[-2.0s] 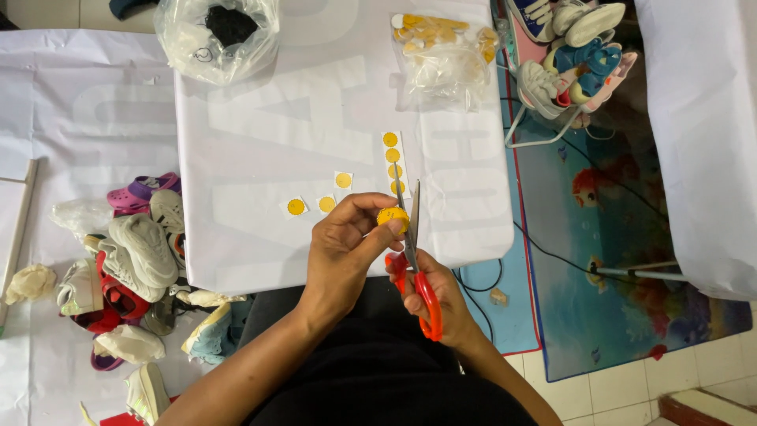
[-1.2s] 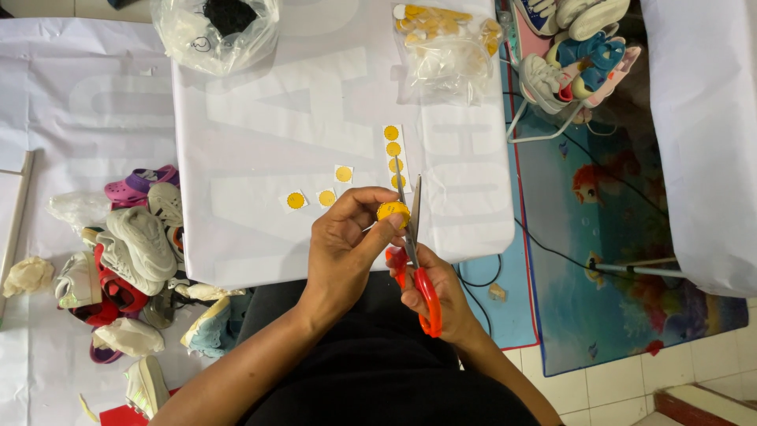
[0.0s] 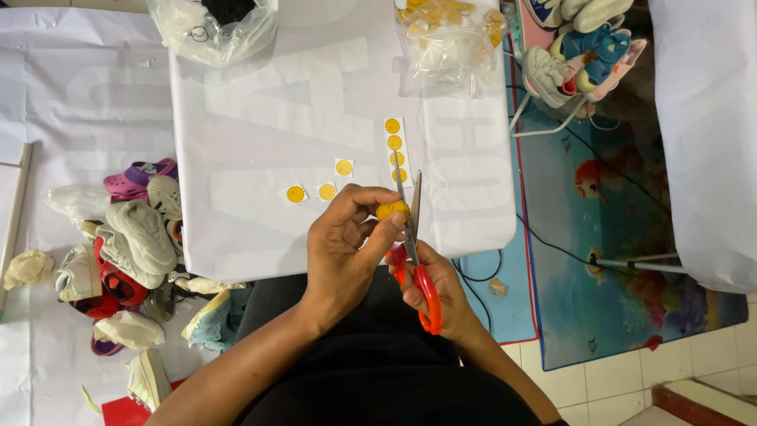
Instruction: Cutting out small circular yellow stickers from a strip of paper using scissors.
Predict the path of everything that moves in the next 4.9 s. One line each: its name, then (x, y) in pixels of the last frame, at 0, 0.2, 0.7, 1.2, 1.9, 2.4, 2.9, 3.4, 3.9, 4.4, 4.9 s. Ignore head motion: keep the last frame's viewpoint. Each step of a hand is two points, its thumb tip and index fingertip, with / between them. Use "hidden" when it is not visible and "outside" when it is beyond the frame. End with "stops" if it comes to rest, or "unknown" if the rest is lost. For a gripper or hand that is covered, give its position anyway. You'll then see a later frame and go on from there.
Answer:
round yellow sticker: (393, 212) (393, 213) (388, 213) (390, 214) (389, 215) (385, 216) (384, 220) (388, 225) stops
left hand: (399, 217)/(396, 198) (399, 218)/(396, 199) (395, 220)/(394, 201) (396, 222)/(393, 202) (396, 222)/(392, 204) (392, 222)/(388, 202) (390, 226)/(385, 207) stops
right hand: (396, 289)/(387, 251) (395, 289)/(386, 250) (392, 291)/(387, 256) (401, 297)/(384, 253) (395, 292)/(386, 252) (392, 292)/(385, 251) (389, 292)/(383, 251) (392, 298)/(382, 254) (388, 293)/(381, 254) (389, 298)/(380, 257) (408, 310)/(386, 261)

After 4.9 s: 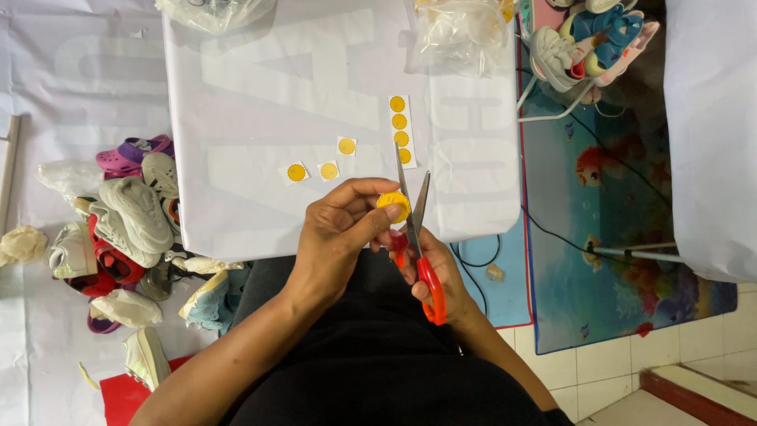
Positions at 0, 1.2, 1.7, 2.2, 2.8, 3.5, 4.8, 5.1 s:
left hand: (396, 211)/(397, 190) (402, 205)/(397, 181) (398, 212)/(387, 199) (401, 214)/(388, 203) (405, 220)/(387, 212) (401, 214)/(383, 207) (389, 205)/(381, 193) (386, 205)/(381, 183)
right hand: (412, 293)/(390, 243) (409, 292)/(384, 244) (410, 288)/(391, 241) (411, 293)/(395, 246) (411, 296)/(396, 249) (402, 286)/(395, 247) (398, 265)/(393, 232) (409, 277)/(394, 237)

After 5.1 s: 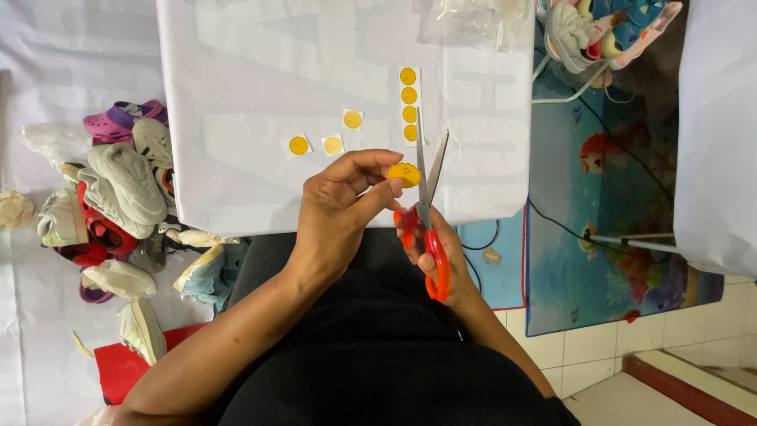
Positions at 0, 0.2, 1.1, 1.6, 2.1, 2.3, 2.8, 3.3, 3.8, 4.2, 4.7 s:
right hand: (418, 259)/(402, 217) (420, 259)/(402, 219) (410, 259)/(397, 216) (409, 262)/(396, 218) (410, 260)/(397, 214) (410, 261)/(398, 216) (409, 261)/(397, 219) (404, 255)/(395, 220) (404, 254)/(395, 221) (403, 250)/(398, 219) (399, 248)/(397, 218)

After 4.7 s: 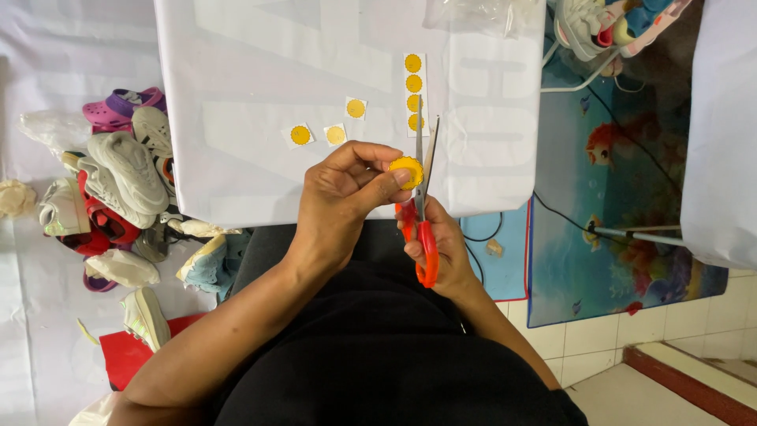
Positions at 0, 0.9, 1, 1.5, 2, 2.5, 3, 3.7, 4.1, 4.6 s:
red-handled scissors: (421, 202) (432, 187) (433, 185) (437, 182) (430, 179) (420, 173) (423, 178) (471, 157) (480, 167) (483, 176)
round yellow sticker: (406, 173) (348, 161) (346, 156) (353, 154) (301, 62) (273, 54) (274, 67) hidden hidden hidden
clear plastic bag of yellow stickers: (484, 9) (484, 9) (484, 9) (484, 9) (484, 9) (484, 9) (484, 9) (484, 9) (484, 9) outside
left hand: (406, 175)/(400, 156) (349, 170)/(344, 150) (345, 165)/(339, 146) (351, 159)/(348, 139) (296, 88)/(282, 65) (269, 138)/(268, 125) (281, 84)/(268, 60) (397, 78)/(399, 69) (426, 32)/outside (412, 46)/(428, 12)
right hand: (403, 242)/(401, 210) (447, 198)/(411, 219) (449, 194)/(411, 215) (456, 189)/(412, 211) (443, 185)/(403, 209) (440, 186)/(392, 207) (441, 190)/(395, 208) (484, 169)/(440, 187) (495, 178)/(451, 193) (492, 187)/(450, 204)

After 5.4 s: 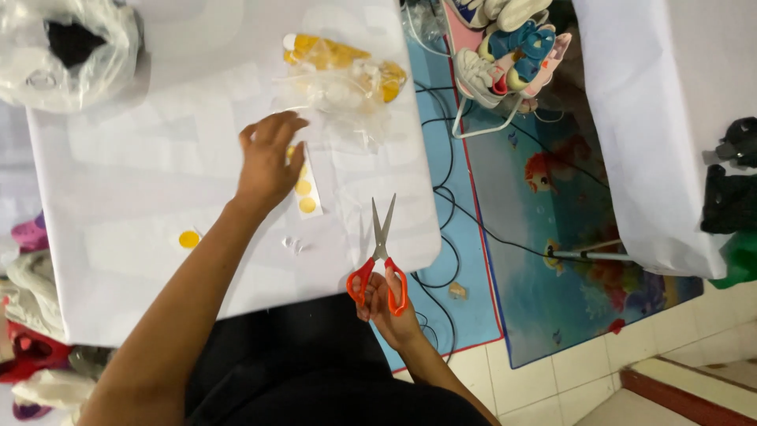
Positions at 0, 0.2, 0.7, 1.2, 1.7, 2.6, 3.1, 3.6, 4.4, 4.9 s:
red-handled scissors: (380, 253) (369, 256) (316, 275) (276, 280) (247, 306) (261, 314) (251, 314) (254, 312) (259, 311) (260, 307)
round yellow sticker on white backing: (189, 239) (189, 239) (189, 239) (173, 226) (96, 276) (114, 313) (113, 309) (124, 315) (124, 319) (118, 320)
left hand: (298, 145)/(306, 125) (222, 179)/(226, 164) (195, 230)/(185, 213) (203, 220)/(192, 219) (169, 266)/(165, 231) (196, 291)/(176, 268) (188, 278)/(173, 268) (203, 286)/(194, 266) stops
right hand: (389, 264)/(356, 283) (379, 268)/(348, 280) (324, 289)/(298, 301) (281, 304)/(267, 307) (231, 354)/(240, 315) (256, 379)/(249, 327) (243, 370)/(242, 327) (247, 369)/(247, 324) (252, 365)/(250, 326) (249, 357)/(249, 328)

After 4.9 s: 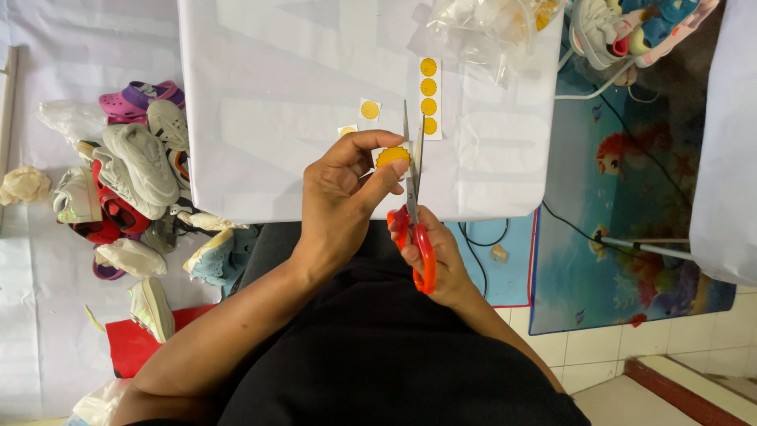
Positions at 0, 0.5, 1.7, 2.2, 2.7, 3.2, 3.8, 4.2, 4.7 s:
round yellow sticker on white backing: (394, 160) (390, 159) (380, 156) (408, 168) (408, 170) (410, 170) (409, 168) stops
left hand: (400, 163)/(399, 141) (397, 163)/(395, 138) (380, 159)/(381, 137) (406, 176)/(399, 149) (410, 179)/(400, 150) (411, 180)/(402, 151) (409, 178)/(401, 150) (398, 170)/(395, 146) (399, 172)/(392, 149)
right hand: (401, 247)/(392, 222) (396, 240)/(394, 233) (408, 224)/(397, 236) (412, 249)/(403, 228) (416, 251)/(403, 226) (418, 251)/(403, 225) (415, 239)/(401, 234) (407, 229)/(402, 235) (414, 233)/(404, 234)

